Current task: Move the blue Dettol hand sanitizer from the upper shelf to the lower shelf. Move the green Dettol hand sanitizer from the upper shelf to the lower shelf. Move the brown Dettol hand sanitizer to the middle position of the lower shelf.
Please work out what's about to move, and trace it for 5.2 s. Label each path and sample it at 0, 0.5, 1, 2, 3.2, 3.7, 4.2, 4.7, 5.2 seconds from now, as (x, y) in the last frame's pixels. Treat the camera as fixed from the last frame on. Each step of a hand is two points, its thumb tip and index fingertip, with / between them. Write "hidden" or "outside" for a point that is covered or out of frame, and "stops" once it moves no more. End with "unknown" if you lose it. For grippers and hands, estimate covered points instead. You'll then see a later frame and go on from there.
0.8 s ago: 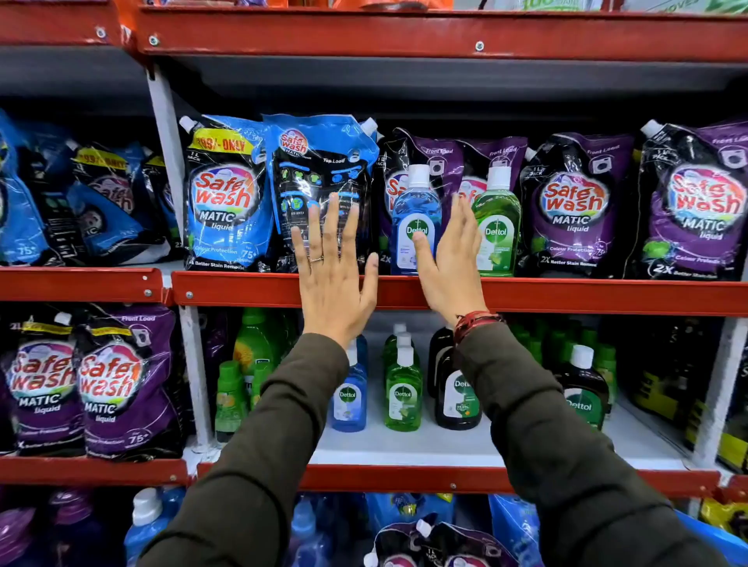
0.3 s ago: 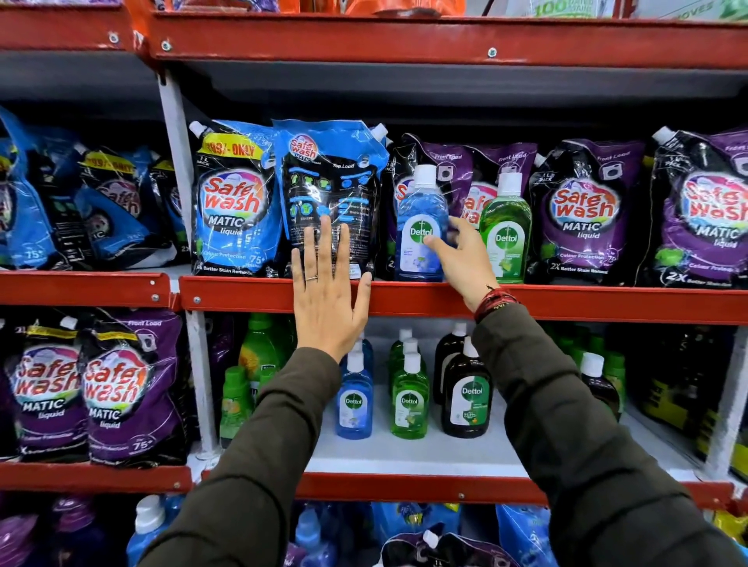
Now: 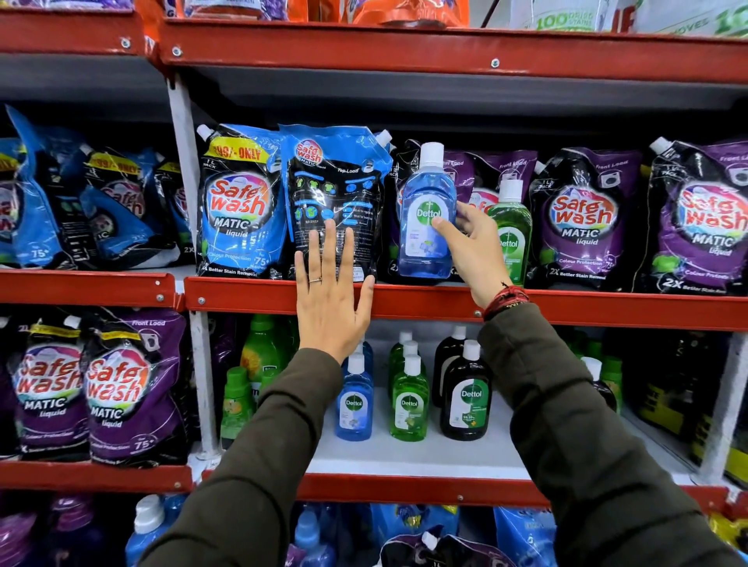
blue Dettol bottle: (427, 216) (404, 307) (358, 416) (352, 417) stops
green Dettol bottle: (510, 234) (510, 234) (510, 234) (510, 234) (510, 220) (486, 270) (438, 391) (418, 421) (415, 422)
left hand: (365, 276)/(343, 232) (338, 345)/(325, 302) (328, 458)/(319, 424) (343, 432)/(321, 390) (436, 312)/(414, 265) (423, 340)/(409, 292) (404, 430)/(386, 384) (406, 491)/(389, 447) (403, 492)/(386, 449)
right hand: (433, 217)/(448, 205) (410, 313)/(420, 289) (368, 427)/(374, 403) (406, 397)/(408, 377) (525, 224)/(537, 197) (503, 277)/(513, 244) (451, 398)/(454, 370) (432, 430)/(436, 407) (441, 426)/(447, 405)

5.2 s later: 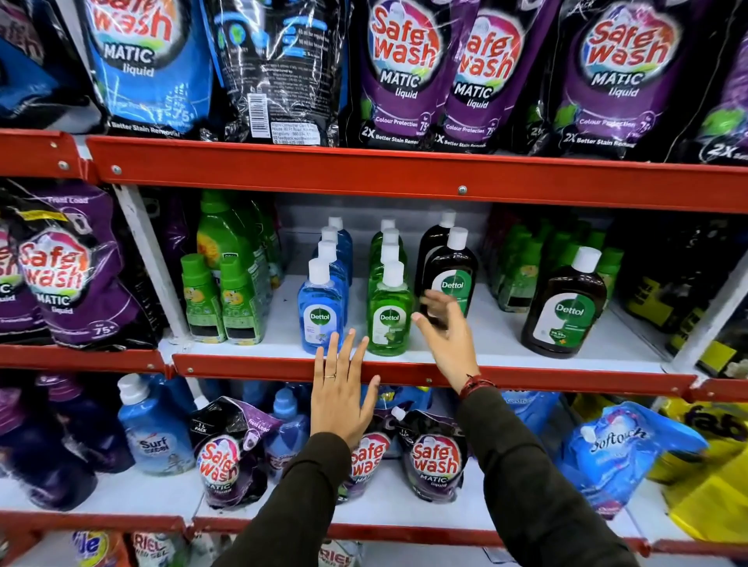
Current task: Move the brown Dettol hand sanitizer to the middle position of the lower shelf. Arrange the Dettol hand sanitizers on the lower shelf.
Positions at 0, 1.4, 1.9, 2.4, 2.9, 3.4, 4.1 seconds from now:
brown Dettol bottle: (565, 306) (471, 303) (457, 308) stops
left hand: (374, 375)/(360, 336) (379, 376)/(363, 339) (401, 373)/(391, 333) (464, 320)/(428, 297) (435, 326)/(421, 297) (378, 298)/(377, 281) (335, 326)/(327, 299)
right hand: (416, 316)/(425, 296) (468, 310)/(485, 291) (455, 311)/(474, 295) (508, 312)/(487, 299) (515, 317)/(502, 302) (417, 309)/(416, 289) (415, 326)/(411, 310)

